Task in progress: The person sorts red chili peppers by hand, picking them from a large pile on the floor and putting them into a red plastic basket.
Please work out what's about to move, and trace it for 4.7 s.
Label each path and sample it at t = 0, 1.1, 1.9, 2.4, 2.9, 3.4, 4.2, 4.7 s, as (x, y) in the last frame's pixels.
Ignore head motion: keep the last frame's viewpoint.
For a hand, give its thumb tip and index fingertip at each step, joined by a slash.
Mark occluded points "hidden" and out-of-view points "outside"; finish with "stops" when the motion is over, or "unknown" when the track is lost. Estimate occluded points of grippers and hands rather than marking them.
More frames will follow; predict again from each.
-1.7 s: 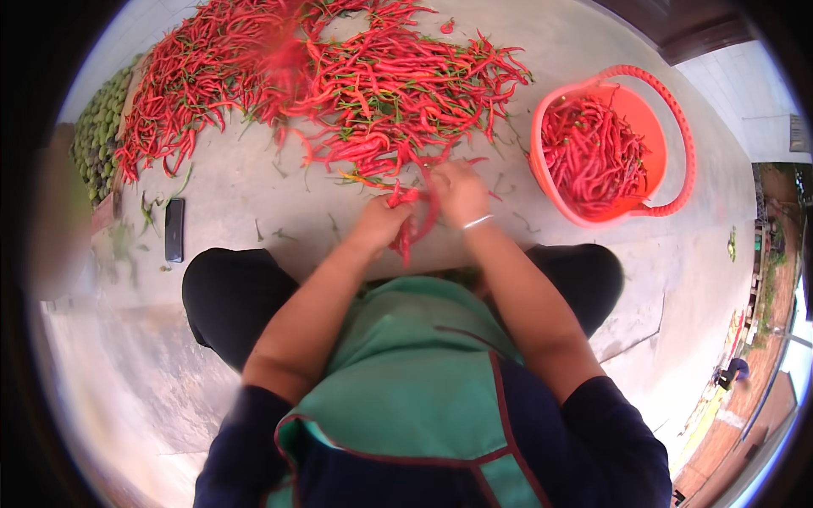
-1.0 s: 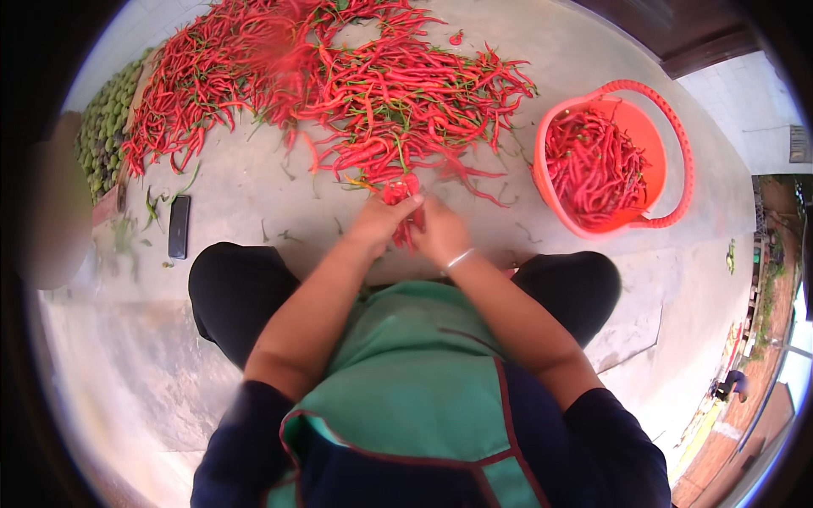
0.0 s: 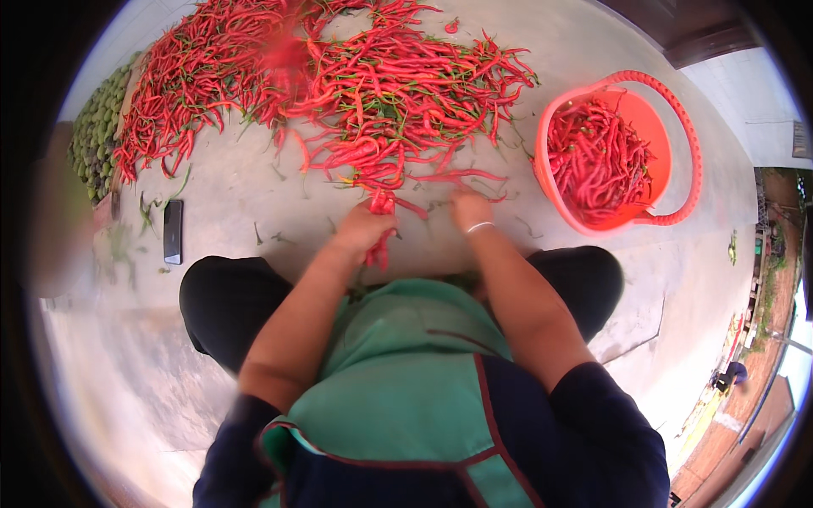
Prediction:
bunch of red chili peppers: (380, 218) (420, 225) (575, 165) hidden hidden hidden hidden hidden
bunch of red chili peppers: hidden hidden hidden hidden (409, 209) (402, 251) (386, 201) (415, 235)
long red chili pepper: (467, 174) (467, 174) (467, 174) (467, 174) (467, 174) (467, 174) (447, 151) (430, 221)
left hand: (396, 218)/(389, 215) (423, 220)/(430, 201) (570, 163)/(565, 155) (379, 177)/(378, 172) (382, 189)/(389, 193) (425, 219)/(428, 227) (402, 185)/(407, 180) (431, 217)/(437, 223)
right hand: (455, 207)/(455, 198) (435, 225)/(435, 199) (616, 195)/(620, 175) (466, 213)/(463, 211) (428, 207)/(423, 201) (429, 212)/(429, 206) (452, 165)/(450, 154) (447, 193)/(436, 199)

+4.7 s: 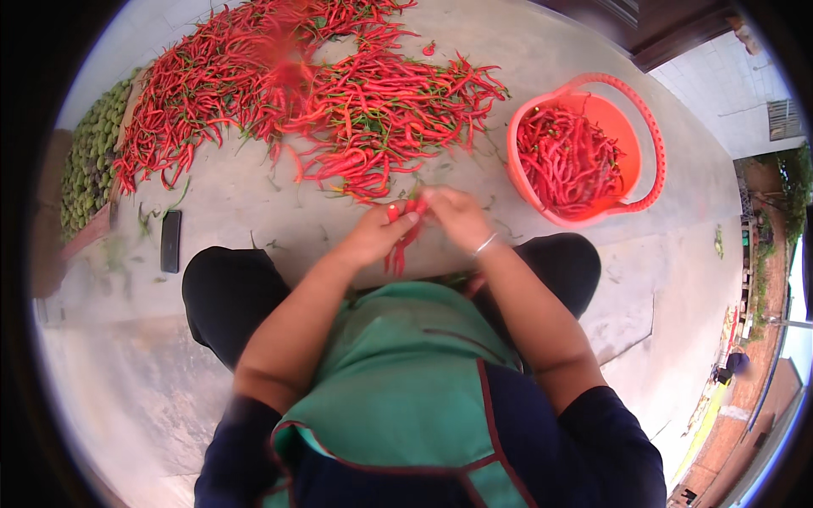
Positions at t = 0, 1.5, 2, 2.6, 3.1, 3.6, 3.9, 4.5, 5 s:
bunch of red chili peppers: (401, 231) (362, 200) (378, 211) (370, 211) (490, 139) hidden hidden hidden hidden
left hand: (415, 213)/(421, 220) (371, 213)/(364, 209) (393, 199)/(391, 197) (376, 185)/(377, 186) (493, 114)/(492, 126) (345, 184)/(352, 185) (333, 184)/(336, 183) (377, 183)/(387, 182) (405, 203)/(412, 204)
right hand: (428, 191)/(418, 199) (385, 214)/(385, 210) (403, 229)/(405, 231) (397, 232)/(406, 238) (435, 259)/(429, 256) (421, 238)/(418, 235) (386, 187)/(397, 185) (399, 218)/(406, 217) (422, 187)/(420, 196)

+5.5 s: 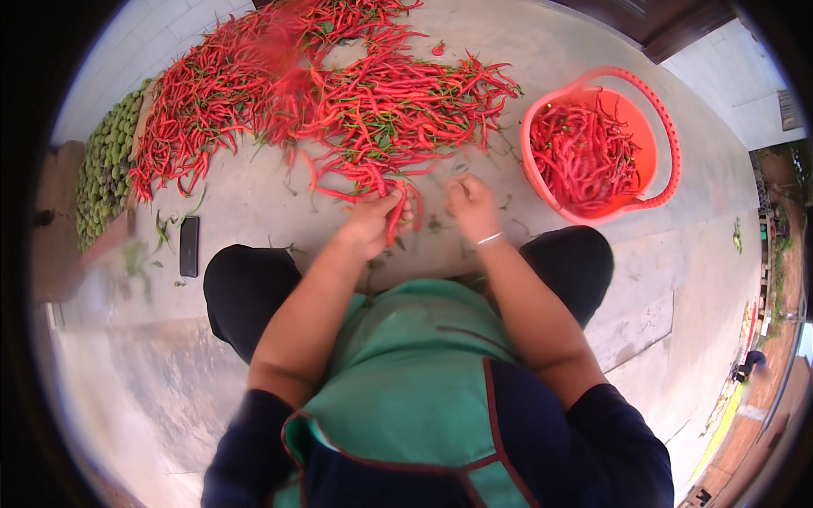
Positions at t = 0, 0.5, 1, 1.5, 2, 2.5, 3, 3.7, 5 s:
bunch of red chili peppers: (398, 211) (398, 208) (396, 208) (367, 207) (390, 208) (383, 219) (371, 216) (379, 222) (369, 214)
left hand: (402, 193)/(408, 197) (395, 184)/(407, 186) (391, 180)/(405, 186) (383, 198)/(382, 203) (413, 206)/(412, 203) (381, 198)/(387, 201) (375, 199)/(377, 201) (388, 205)/(392, 213) (374, 199)/(377, 201)
right hand: (440, 189)/(440, 192) (412, 206)/(411, 227) (422, 199)/(418, 222) (421, 230)/(433, 229) (421, 231)/(428, 232) (402, 222)/(406, 228) (415, 209)/(421, 204) (396, 227)/(404, 231) (392, 225)/(404, 227)

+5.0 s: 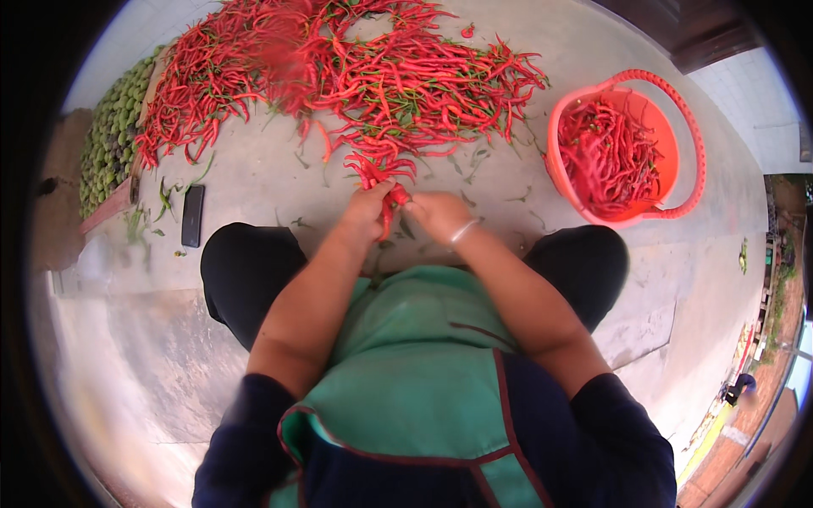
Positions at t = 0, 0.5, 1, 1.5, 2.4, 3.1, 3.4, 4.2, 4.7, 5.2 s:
bunch of red chili peppers: (385, 193) (356, 198) (383, 191) (425, 167) hidden hidden hidden hidden hidden hidden
bunch of red chili peppers: hidden hidden hidden hidden hidden hidden hidden (416, 154) (381, 166) (401, 203)
left hand: (391, 178)/(394, 181) (366, 187)/(366, 191) (391, 181)/(397, 181) (444, 161)/(446, 163) (395, 153)/(401, 153) (411, 150)/(420, 153) (371, 154)/(376, 155) (401, 152)/(408, 146) (391, 161)/(390, 145) (403, 177)/(415, 176)
right hand: (408, 207)/(421, 210) (410, 209)/(417, 203) (411, 207)/(414, 208) (455, 187)/(454, 193) (449, 214)/(448, 211) (422, 194)/(430, 194) (428, 212)/(431, 205) (428, 173)/(430, 173) (449, 159)/(441, 166) (424, 189)/(425, 195)

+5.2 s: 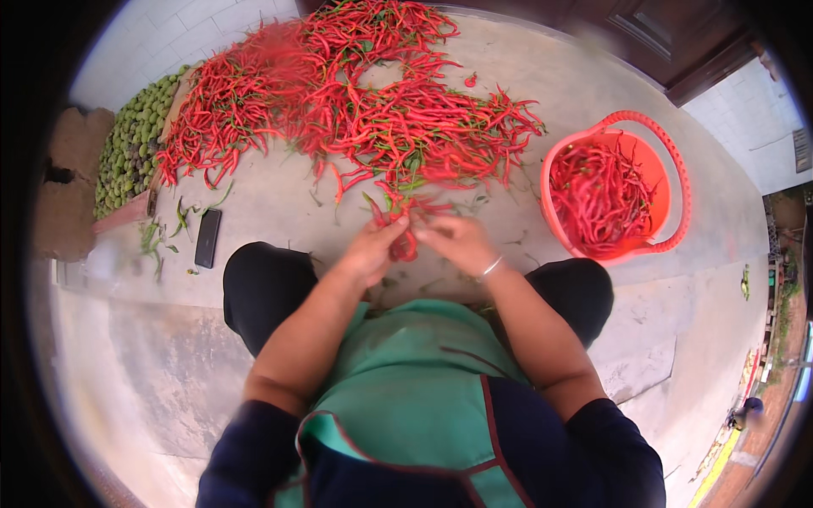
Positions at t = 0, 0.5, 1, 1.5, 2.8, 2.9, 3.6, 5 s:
bunch of red chili peppers: (403, 241) (412, 259) (413, 271) (370, 235) (419, 231) (419, 231) (422, 246) hidden
left hand: (405, 218)/(416, 218) (421, 232)/(427, 243) (420, 249)/(422, 260) (385, 227)/(382, 231) (431, 218)/(435, 216) (431, 217)/(435, 215) (436, 237)/(437, 238) (401, 176)/(402, 178)
right hand: (423, 230)/(425, 235) (429, 220)/(431, 213) (441, 238)/(443, 235) (413, 218)/(409, 207) (435, 235)/(436, 233) (434, 236)/(436, 232) (443, 218)/(441, 215) (451, 259)/(449, 255)

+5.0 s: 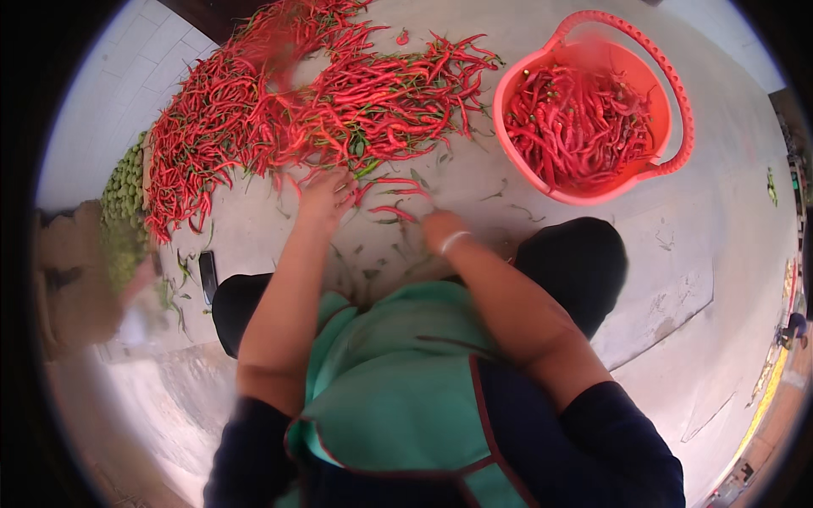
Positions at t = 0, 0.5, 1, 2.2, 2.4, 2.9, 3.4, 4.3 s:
bunch of red chili peppers: hidden (398, 212) (397, 203) (335, 199) (353, 198) (361, 220) (366, 246) (345, 220)
left hand: (340, 170)/(347, 169) (392, 216)/(398, 204) (398, 211)/(398, 210) (342, 204)/(341, 196) (349, 204)/(348, 194) (364, 215)/(371, 214) (376, 244)/(383, 244) (361, 220)/(358, 221)
right hand: (432, 231)/(431, 227) (433, 196)/(438, 191) (412, 200)/(415, 204) (402, 194)/(403, 185) (404, 193)/(403, 185) (367, 194)/(369, 197) (369, 226)/(370, 232) (360, 210)/(362, 205)

